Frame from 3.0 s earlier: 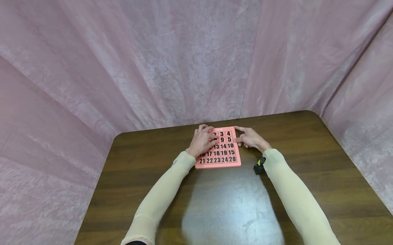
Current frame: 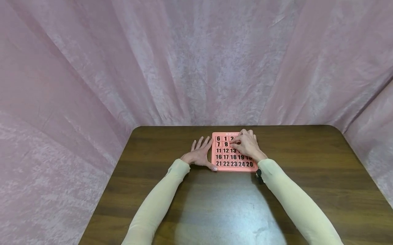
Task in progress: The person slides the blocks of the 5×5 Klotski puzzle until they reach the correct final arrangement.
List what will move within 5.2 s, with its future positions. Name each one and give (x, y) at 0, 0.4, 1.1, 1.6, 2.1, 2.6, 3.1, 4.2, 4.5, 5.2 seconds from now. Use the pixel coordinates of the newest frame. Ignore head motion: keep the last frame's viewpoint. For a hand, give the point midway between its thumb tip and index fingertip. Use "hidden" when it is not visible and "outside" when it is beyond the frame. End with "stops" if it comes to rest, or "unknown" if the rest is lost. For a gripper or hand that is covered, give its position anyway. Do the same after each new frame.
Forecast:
right hand: (229, 144) (238, 142) (235, 143) (238, 136) (237, 141) (243, 139) (240, 149) (241, 144) stops

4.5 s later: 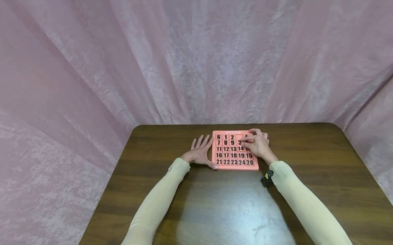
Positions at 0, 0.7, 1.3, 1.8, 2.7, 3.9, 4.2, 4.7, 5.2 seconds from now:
right hand: (240, 142) (239, 141) (238, 139) (238, 137) (235, 135) (234, 141) (235, 142) (234, 141) (221, 142)

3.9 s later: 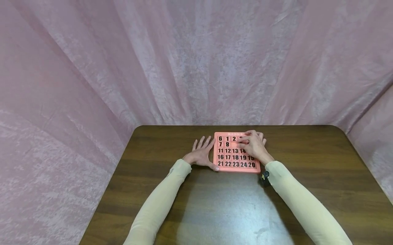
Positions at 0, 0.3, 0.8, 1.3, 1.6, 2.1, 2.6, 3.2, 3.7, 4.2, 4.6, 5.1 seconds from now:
pink number 8 tile: (227, 144) (227, 144) (227, 144) (228, 144) (228, 144) (229, 145) (232, 145) (234, 144) (235, 145) (235, 145) (235, 144) hidden
right hand: (235, 143) (236, 143) (236, 143) (223, 143) (223, 143) (224, 143) (227, 143) (228, 144) (230, 143) (231, 144) (231, 143) (220, 143)

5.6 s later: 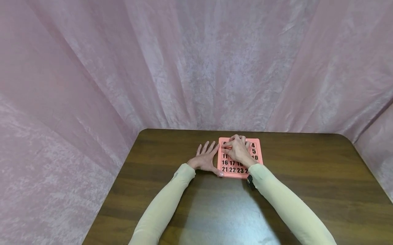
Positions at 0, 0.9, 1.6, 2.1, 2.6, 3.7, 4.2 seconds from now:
pink number 7 tile: (225, 150) (226, 150) (231, 150) (232, 150) (233, 150) hidden hidden
right hand: (220, 148) (222, 148) (226, 148) (228, 148) (228, 148) (225, 155) (227, 145)

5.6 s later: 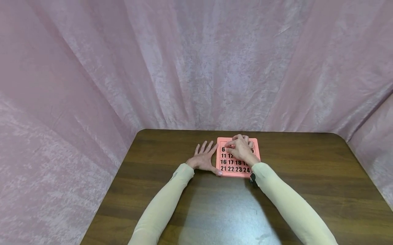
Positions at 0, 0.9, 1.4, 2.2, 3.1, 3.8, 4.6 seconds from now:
right hand: (223, 147) (224, 153) (223, 148) (224, 142) (221, 149) (221, 147) (228, 154)

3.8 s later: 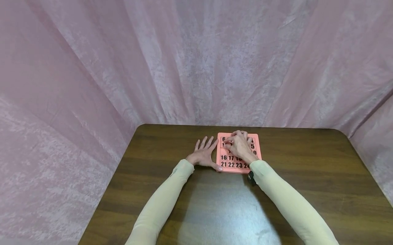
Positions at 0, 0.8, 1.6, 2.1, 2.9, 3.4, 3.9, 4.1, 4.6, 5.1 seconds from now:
right hand: (222, 143) (228, 150) (222, 149) (224, 145) (218, 150) (224, 150) (224, 147) (222, 145) (222, 146) (222, 149)

